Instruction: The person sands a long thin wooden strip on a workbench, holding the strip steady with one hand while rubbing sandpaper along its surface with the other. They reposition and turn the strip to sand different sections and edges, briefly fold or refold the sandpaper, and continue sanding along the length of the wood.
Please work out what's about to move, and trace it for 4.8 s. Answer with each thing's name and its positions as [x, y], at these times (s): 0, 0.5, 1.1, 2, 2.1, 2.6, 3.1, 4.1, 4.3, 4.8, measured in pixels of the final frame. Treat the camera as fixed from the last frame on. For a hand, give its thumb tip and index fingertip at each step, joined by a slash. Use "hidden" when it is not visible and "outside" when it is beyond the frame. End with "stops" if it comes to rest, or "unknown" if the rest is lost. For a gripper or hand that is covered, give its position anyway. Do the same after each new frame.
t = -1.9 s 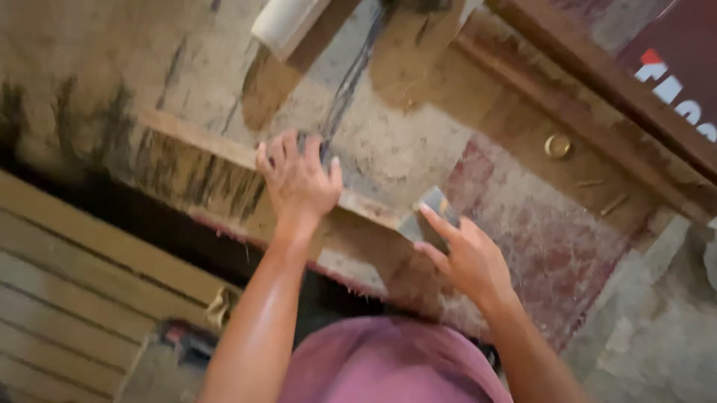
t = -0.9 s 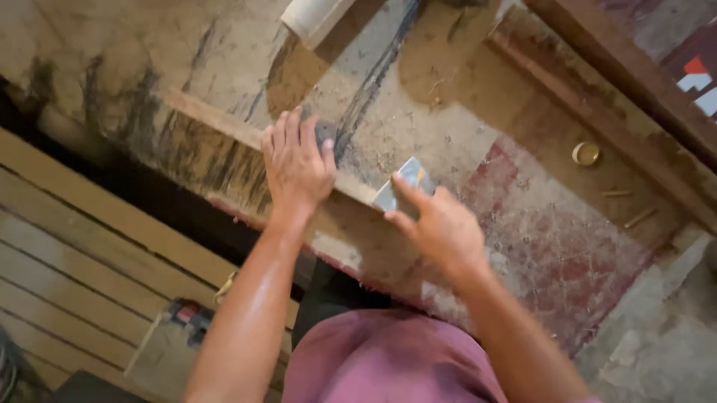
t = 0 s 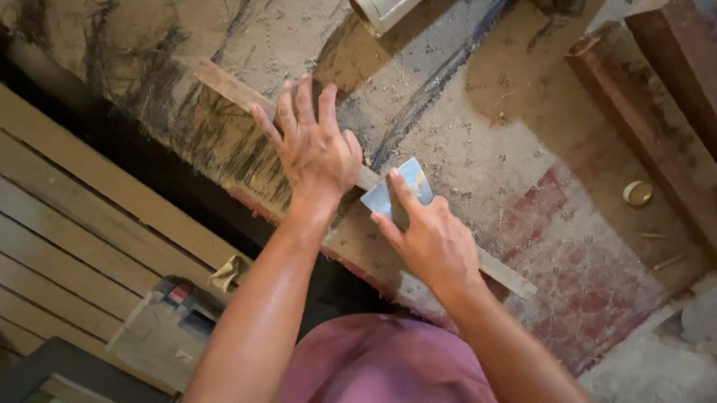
long thin wooden strip: [361, 176] [358, 174] [356, 169] [378, 183] [377, 184] stops
metal putty knife with red and black handle: [409, 201] [440, 239] [448, 187] [527, 295] [528, 293] [526, 294] [529, 294] [512, 292] [490, 275] [500, 283]
left hand: [341, 133]/[328, 88] [340, 131]/[330, 91] [342, 115]/[323, 76] [419, 231]/[434, 208] [421, 228]/[435, 209] [422, 216]/[437, 207] [419, 235]/[433, 212] [420, 219]/[434, 209] [421, 225]/[433, 211] [436, 215]/[438, 210]
right hand: [383, 227]/[401, 181] [410, 260]/[423, 214] [425, 203]/[442, 160] [504, 309]/[508, 274] [505, 308]/[513, 272] [506, 308]/[511, 273] [497, 306]/[499, 264] [483, 306]/[491, 268] [474, 296]/[481, 259] [472, 299]/[481, 262]

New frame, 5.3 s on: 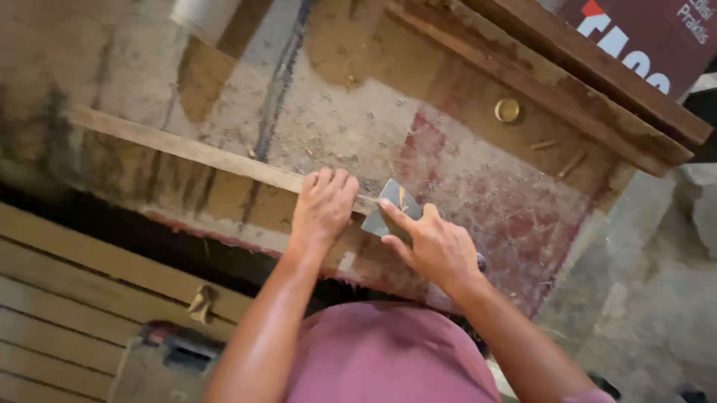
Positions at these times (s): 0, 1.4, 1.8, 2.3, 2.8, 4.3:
long thin wooden strip: [280, 178] [269, 174] [262, 171] [270, 170] [276, 178] [269, 175]
metal putty knife with red and black handle: [403, 219] [462, 245] [448, 245] [443, 232] [422, 237] [385, 205]
left hand: [348, 202]/[352, 189] [414, 231]/[409, 205] [401, 217]/[411, 204] [400, 214]/[414, 170] [398, 205]/[421, 185] [358, 218]/[391, 191]
right hand: [393, 242]/[390, 203] [442, 251]/[473, 207] [422, 246]/[451, 212] [424, 221]/[459, 207] [405, 226]/[443, 219] [405, 220]/[391, 215]

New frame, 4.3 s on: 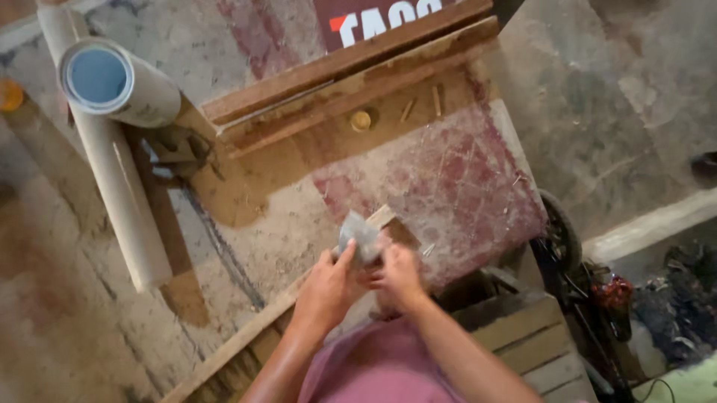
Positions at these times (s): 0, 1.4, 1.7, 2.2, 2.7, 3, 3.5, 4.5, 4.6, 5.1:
metal putty knife with red and black handle: [361, 246] [355, 240] [358, 239] [366, 230] [353, 239] [359, 230] [355, 238] [358, 232] [365, 225] [365, 247]
left hand: [351, 276]/[352, 238] [358, 265]/[357, 233] [363, 263]/[364, 233] [373, 251]/[371, 222] [361, 259]/[358, 230] [366, 252]/[364, 222] [360, 257]/[359, 228] [368, 256]/[368, 225] [372, 247]/[374, 217] [380, 269]/[328, 240]
right hand: [385, 239]/[375, 245] [399, 206]/[373, 202] [398, 207]/[372, 202] [396, 206]/[372, 201] [398, 210]/[372, 199] [397, 210]/[372, 197] [398, 209]/[370, 194] [374, 214]/[370, 196] [378, 208]/[373, 196] [388, 247]/[413, 210]

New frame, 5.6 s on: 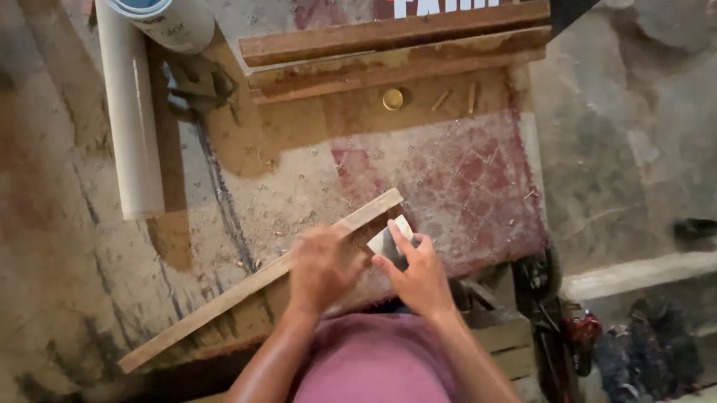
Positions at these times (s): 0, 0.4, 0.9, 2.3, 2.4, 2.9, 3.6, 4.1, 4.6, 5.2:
metal putty knife with red and black handle: [398, 250] [415, 220] [411, 223] [416, 219] [415, 222] [411, 212] [410, 209] [452, 187] [452, 218] [439, 202]
left hand: [364, 257]/[346, 228] [364, 222]/[370, 192] [365, 225]/[368, 206] [361, 226]/[368, 205] [361, 227]/[368, 205] [364, 224]/[366, 209] [361, 227]/[366, 207] [359, 227]/[365, 206] [366, 235]/[352, 217] [349, 226]/[346, 223]
right hand: [378, 263]/[394, 225] [390, 230]/[409, 196] [385, 227]/[408, 196] [392, 221]/[409, 196] [391, 215]/[408, 189] [387, 217]/[406, 191] [385, 214]/[406, 187] [422, 174]/[449, 161] [464, 187]/[439, 192] [402, 200]/[426, 192]

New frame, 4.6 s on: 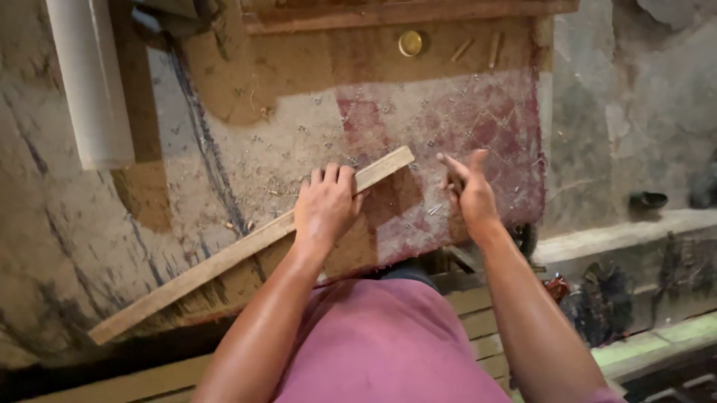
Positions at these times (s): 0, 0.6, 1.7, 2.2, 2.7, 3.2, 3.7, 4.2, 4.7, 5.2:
long thin wooden strip: [258, 241] [252, 248] [245, 247] [232, 261] [239, 251] [240, 246] [239, 244] [245, 242] [251, 238] [255, 233]
metal putty knife with red and black handle: [454, 181] [443, 163] [432, 147] [424, 159] [406, 173] [408, 195] [386, 198] [392, 195] [387, 204] [375, 200]
left hand: [362, 195]/[348, 176] [346, 185]/[343, 182] [361, 196]/[339, 175] [328, 225]/[307, 205] [355, 202]/[331, 185] [344, 203]/[332, 183] [336, 197]/[329, 182] [326, 206]/[318, 179] [288, 218]/[283, 209] [300, 220]/[279, 196]
right hand: [471, 149]/[441, 153] [404, 159]/[430, 152] [380, 137]/[415, 140] [409, 144]/[407, 114] [391, 202]/[381, 154] [389, 224]/[376, 168] [383, 226]/[365, 173] [384, 229]/[354, 177] [373, 237]/[343, 187] [352, 224]/[334, 168]

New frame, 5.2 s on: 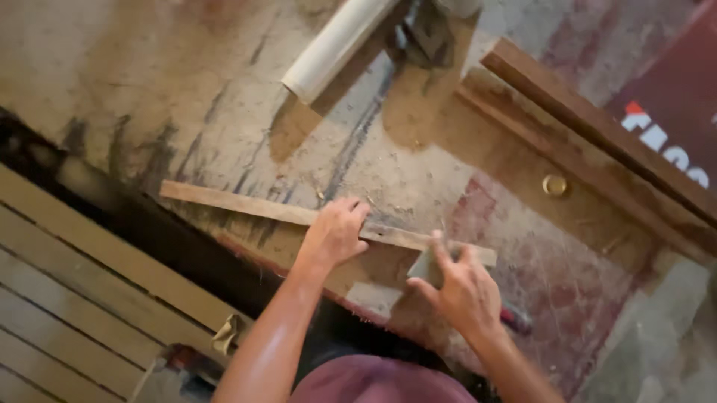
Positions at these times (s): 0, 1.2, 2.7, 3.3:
long thin wooden strip: [330, 223] [305, 220] [312, 226] [308, 222]
metal putty knife with red and black handle: [443, 278] [470, 273] [450, 303] [486, 320]
left hand: [367, 243]/[371, 213] [385, 256]/[380, 225] [367, 241]/[372, 231] [380, 249]/[370, 229]
right hand: [407, 281]/[432, 228] [450, 280]/[470, 232] [419, 300]/[459, 259] [506, 287]/[476, 293]

